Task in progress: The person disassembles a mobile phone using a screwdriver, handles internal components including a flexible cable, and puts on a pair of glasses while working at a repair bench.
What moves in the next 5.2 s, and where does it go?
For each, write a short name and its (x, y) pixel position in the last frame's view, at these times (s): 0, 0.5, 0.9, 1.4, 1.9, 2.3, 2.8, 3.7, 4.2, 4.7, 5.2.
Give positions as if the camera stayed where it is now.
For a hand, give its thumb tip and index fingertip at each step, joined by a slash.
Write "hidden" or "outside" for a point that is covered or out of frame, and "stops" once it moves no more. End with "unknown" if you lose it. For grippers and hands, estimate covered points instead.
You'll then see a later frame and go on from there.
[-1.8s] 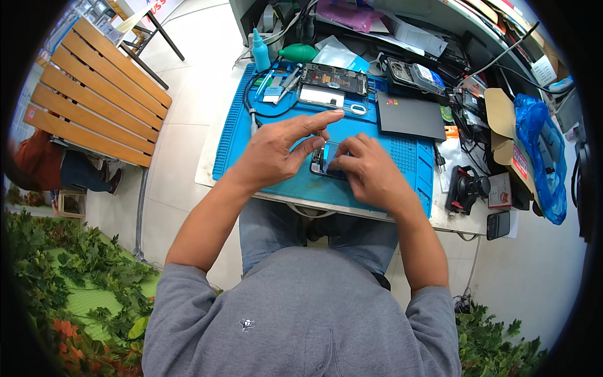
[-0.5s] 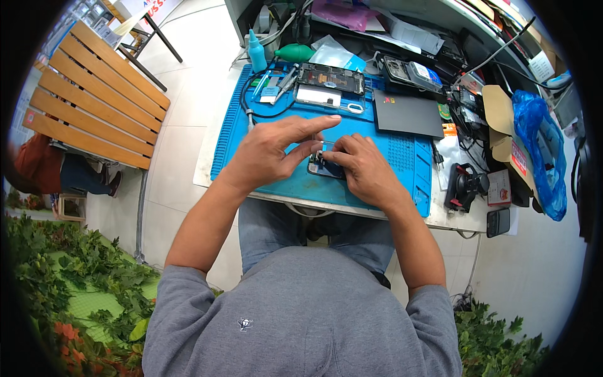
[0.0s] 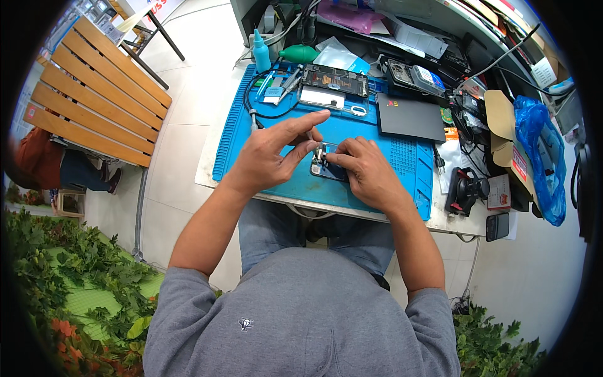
thin screwdriver with red cap: (316, 138) (314, 138) (294, 106) (299, 74) (283, 72) (291, 112) (317, 120) (327, 129) stops
phone screen assembly with flex cables: (332, 165) (332, 165) (346, 165) (346, 165) (346, 165) (346, 165) (336, 165) stops
left hand: (314, 147)/(326, 113) (315, 148)/(325, 114) (296, 106)/(291, 69) (301, 72)/(290, 43) (286, 70)/(270, 41) (295, 117)/(295, 80) (323, 131)/(319, 87) (329, 134)/(342, 105) (323, 131)/(347, 105) (324, 134)/(346, 102) (327, 136)/(348, 98)
right hand: (349, 167)/(327, 159) (348, 167)/(328, 159) (353, 148)/(345, 140) (322, 102)/(325, 97) (328, 97)/(322, 92) (353, 136)/(342, 128) (347, 169)/(327, 154) (346, 171)/(327, 154) (351, 168)/(336, 154) (351, 164)/(336, 152) (352, 161)/(337, 150)

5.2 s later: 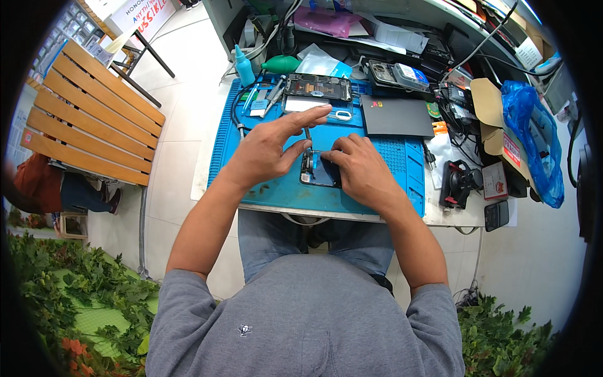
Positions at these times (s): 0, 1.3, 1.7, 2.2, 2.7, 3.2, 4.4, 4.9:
thin screwdriver with red cap: (308, 136) (254, 115) (262, 114) (271, 131) (273, 133) (279, 146) (223, 139) (230, 153)
left hand: (313, 144)/(329, 105) (270, 118)/(241, 84) (282, 118)/(252, 83) (282, 134)/(258, 91) (289, 143)/(259, 97) (295, 156)/(270, 110) (237, 152)/(222, 106) (234, 159)/(221, 137)
right hand: (341, 165)/(326, 156) (310, 105)/(312, 103) (319, 108)/(315, 106) (328, 122)/(325, 116) (317, 173)/(315, 155) stops

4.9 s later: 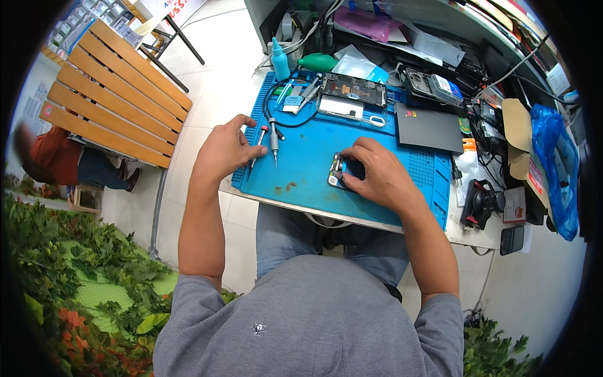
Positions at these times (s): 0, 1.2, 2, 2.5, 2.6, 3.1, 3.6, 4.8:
thick gray screwdriver: (274, 140) (321, 148) (327, 157) (330, 155) (334, 159) (331, 156) (329, 155) (298, 138)
phone screen assembly with flex cables: (352, 172) (351, 173) (350, 173) (350, 172) (351, 172) (350, 172) (351, 172) (363, 178)
left hand: (262, 153)/(250, 129) (328, 165)/(325, 128) (329, 169)/(335, 139) (334, 166)/(344, 139) (333, 169)/(344, 145) (331, 164)/(343, 141) (330, 164)/(344, 135) (313, 151)/(297, 110)
right hand: (346, 175)/(345, 157) (344, 177)/(345, 160) (344, 177)/(345, 160) (343, 177)/(345, 159) (344, 177)/(346, 159) (343, 178)/(345, 159) (344, 178)/(346, 160) (386, 185)/(385, 162)

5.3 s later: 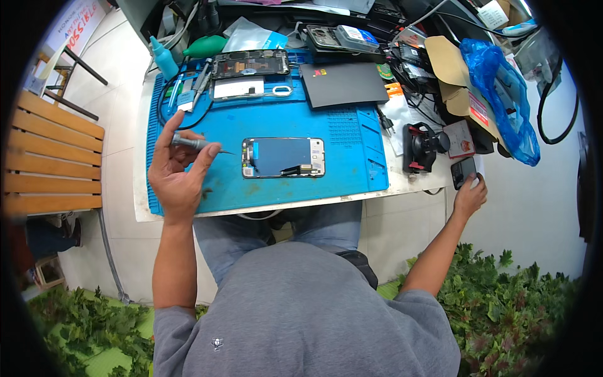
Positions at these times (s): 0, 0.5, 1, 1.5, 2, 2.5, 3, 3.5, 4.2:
thick gray screwdriver: (191, 143) (186, 146) (186, 146) (185, 144) (185, 137) (186, 68) (188, 74) (178, 75) (178, 74)
left hand: (213, 148)/(179, 112) (208, 149)/(173, 115) (205, 148)/(172, 115) (206, 146)/(172, 114) (208, 138)/(174, 104) (206, 63)/(176, 48) (205, 68)/(180, 56) (193, 70)/(170, 55) (194, 68)/(166, 56)
right hand: (471, 173)/(478, 173) (468, 173)/(478, 183) (471, 186)/(465, 183) (425, 186)/(434, 179) (318, 132)/(314, 120) (253, 82)/(252, 71) (237, 93)/(240, 81) (233, 87)/(237, 83) (248, 88)/(247, 84)

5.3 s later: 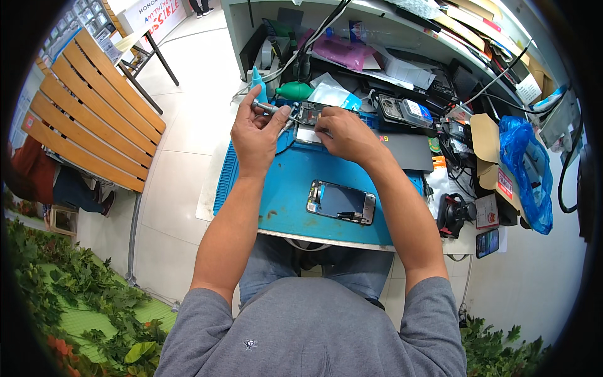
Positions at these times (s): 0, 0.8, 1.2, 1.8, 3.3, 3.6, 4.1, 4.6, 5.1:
thick gray screwdriver: (270, 109) (285, 122) (285, 170) (283, 170) (285, 164) stops
phone screen assembly with flex cables: (341, 202) (341, 202) (328, 197) stops
left hand: (287, 109)/(262, 89) (290, 126)/(266, 90) (290, 186)/(293, 147) (288, 185)/(290, 149) (307, 189)/(303, 195) (307, 189)/(300, 196) (305, 191)/(297, 196) (307, 189)/(299, 197) (305, 186)/(302, 193)

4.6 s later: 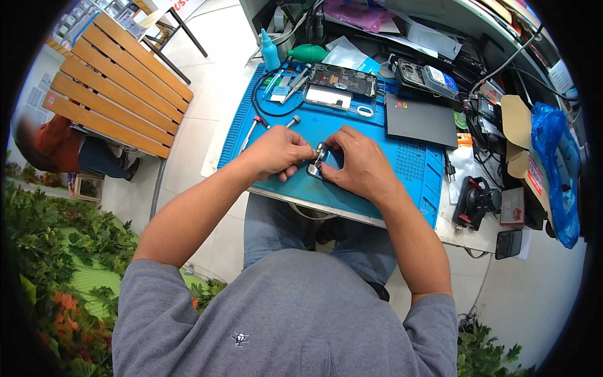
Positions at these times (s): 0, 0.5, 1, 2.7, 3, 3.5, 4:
left hand: (315, 153)/(307, 160) (314, 149)/(311, 157) (312, 150)/(313, 158) (310, 159)/(310, 152) (313, 157)/(318, 145) (306, 164)/(319, 150) (308, 163)/(318, 152)

